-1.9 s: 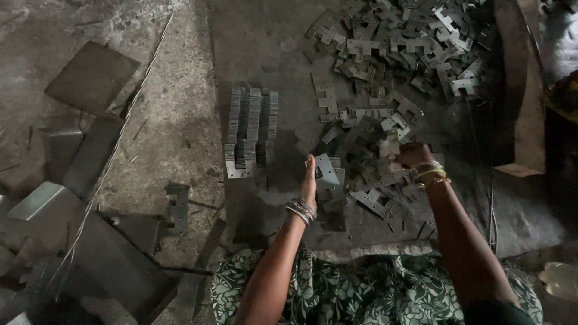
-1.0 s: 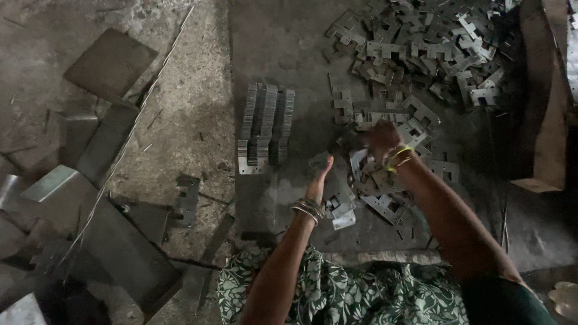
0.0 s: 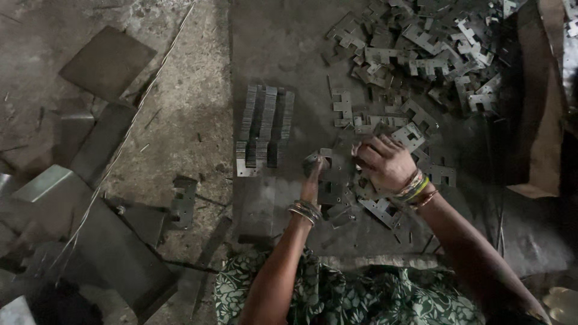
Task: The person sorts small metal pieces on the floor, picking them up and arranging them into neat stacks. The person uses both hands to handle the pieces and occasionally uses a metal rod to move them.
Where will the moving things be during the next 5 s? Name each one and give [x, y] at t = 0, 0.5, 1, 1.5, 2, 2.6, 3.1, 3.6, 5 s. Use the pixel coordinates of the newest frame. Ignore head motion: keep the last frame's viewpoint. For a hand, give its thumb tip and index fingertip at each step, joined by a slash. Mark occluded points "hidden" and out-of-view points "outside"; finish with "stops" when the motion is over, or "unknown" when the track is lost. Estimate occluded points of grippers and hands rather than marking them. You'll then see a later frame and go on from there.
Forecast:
left hand: [319, 162]/[321, 160] [330, 169]/[330, 158] [330, 171]/[337, 162] [336, 174]/[336, 169] [343, 176]/[334, 167] [345, 181]/[339, 168] [319, 167]/[331, 156] [332, 173]/[337, 165] [332, 159]/[331, 151]
right hand: [357, 154]/[358, 143] [373, 148]/[360, 135] [398, 162]/[397, 155] [396, 165]/[394, 148] [393, 167]/[391, 142] [385, 151]/[395, 149] [393, 171]/[378, 156] [383, 176]/[368, 168] [383, 175]/[381, 167]

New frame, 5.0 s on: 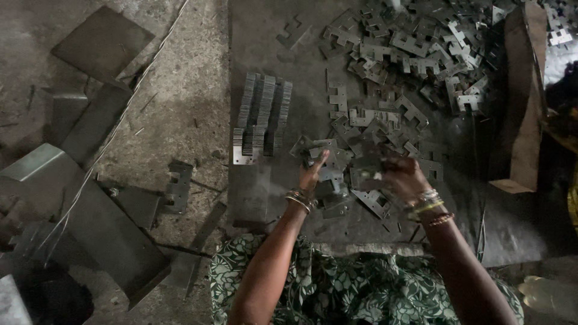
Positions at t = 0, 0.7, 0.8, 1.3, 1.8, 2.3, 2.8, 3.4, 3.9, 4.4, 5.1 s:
bunch of notched metal plates: [329, 168] [327, 169] [327, 168] [331, 172] [330, 169] [330, 167] [323, 167] [287, 169] [261, 170] [257, 162] [254, 163]
left hand: [325, 152]/[325, 145] [325, 155]/[326, 145] [326, 155]/[332, 147] [325, 160]/[335, 151] [325, 154]/[328, 149] [327, 155]/[338, 148] [330, 151]/[339, 148] [277, 184]/[281, 158] [247, 202]/[244, 150] [242, 177]/[220, 138] [226, 173]/[222, 140]
right hand: [374, 168]/[373, 160] [384, 173]/[386, 163] [382, 165]/[384, 153] [361, 175]/[355, 166] [375, 155]/[382, 148] [378, 148]/[393, 149] [360, 164]/[354, 159] [283, 175]/[305, 146] [272, 184]/[279, 157] [269, 167]/[287, 132] [274, 160]/[283, 149]

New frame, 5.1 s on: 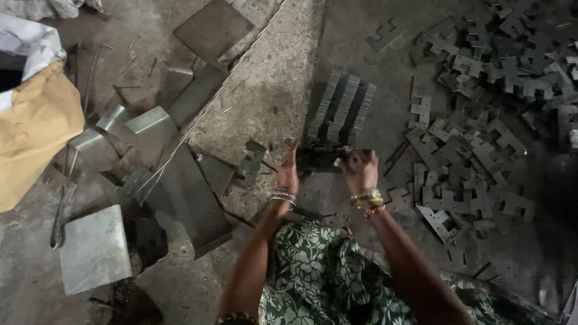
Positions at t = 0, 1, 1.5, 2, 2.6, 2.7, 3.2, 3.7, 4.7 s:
bunch of notched metal plates: hidden hidden hidden hidden hidden hidden hidden [413, 187] [397, 189]
left hand: [292, 162]/[295, 130] [306, 179]/[292, 142] [296, 163]/[307, 126] [312, 169]/[312, 114] [399, 188]/[386, 133] [411, 200]/[398, 153] [398, 196]/[390, 178] [394, 170]/[398, 177] [392, 158]/[408, 179]
right hand: [341, 159]/[352, 149] [339, 183]/[363, 159] [322, 171]/[358, 133] [319, 158]/[348, 123] [446, 222]/[456, 215] [494, 235]/[510, 228] [470, 194]/[487, 186] [455, 195]/[457, 182] [444, 203]/[446, 194]

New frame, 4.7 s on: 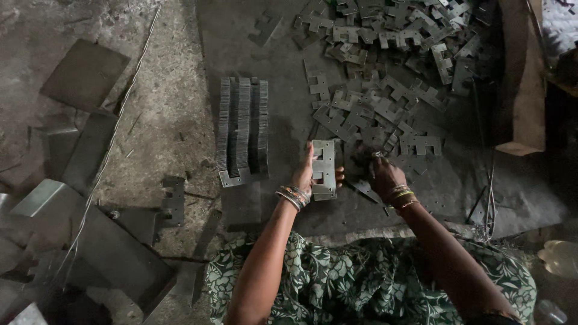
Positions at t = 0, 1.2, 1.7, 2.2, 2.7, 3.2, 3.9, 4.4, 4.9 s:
bunch of notched metal plates: [323, 169] [319, 158] [323, 160] [319, 162] [311, 152] [320, 149] [318, 154] [320, 153] [324, 160]
left hand: [307, 143]/[331, 155] [312, 144]/[326, 151] [325, 152]/[322, 153] [315, 141]/[318, 142] [299, 141]/[303, 138] [308, 142]/[311, 140] [303, 139]/[313, 136] [302, 137]/[325, 137] [311, 140]/[332, 145]
right hand: [369, 164]/[369, 156] [377, 152]/[383, 153] [364, 146]/[365, 133] [344, 127]/[348, 115] [326, 137]/[340, 117] [356, 133]/[371, 126] [360, 143]/[363, 131] [354, 148]/[358, 142] [387, 194]/[397, 184]

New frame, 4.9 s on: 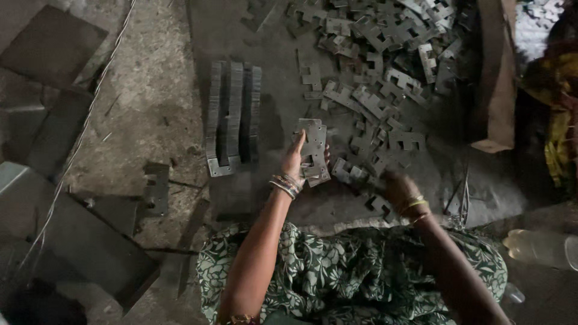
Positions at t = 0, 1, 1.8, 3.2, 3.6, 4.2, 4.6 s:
left hand: [301, 131]/[320, 137] [306, 136]/[319, 145] [304, 143]/[313, 144] [307, 142]/[310, 134] [316, 147]/[318, 144] [321, 152]/[316, 141] [300, 146]/[313, 123]
right hand: [370, 187]/[379, 178] [353, 170]/[358, 155] [391, 140]/[394, 137] [353, 150]/[346, 138] [360, 139]/[365, 141] [351, 150]/[364, 145] [319, 142]/[318, 129]

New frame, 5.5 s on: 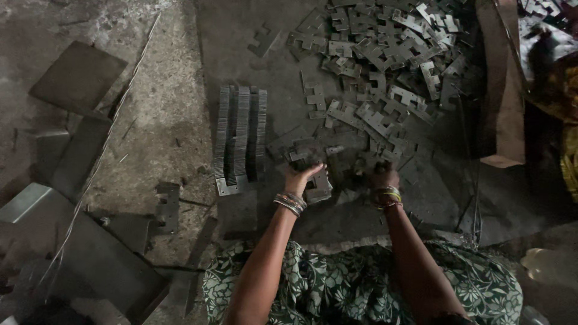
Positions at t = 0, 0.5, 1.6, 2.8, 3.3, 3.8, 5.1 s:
bunch of notched metal plates: [312, 172] [312, 169] [305, 169] [280, 161] [287, 160] [292, 159] [330, 186]
left hand: [320, 163]/[315, 155] [300, 148]/[303, 149] [285, 149]/[289, 144] [258, 159]/[262, 134] [244, 158]/[267, 139] [282, 146]/[292, 138] [314, 201]/[313, 197]
right hand: [355, 164]/[380, 154] [340, 153]/[341, 148] [311, 201]/[299, 190] [286, 151]/[281, 139] [329, 123]/[326, 113] [347, 173]/[329, 155] [329, 189]/[323, 165]

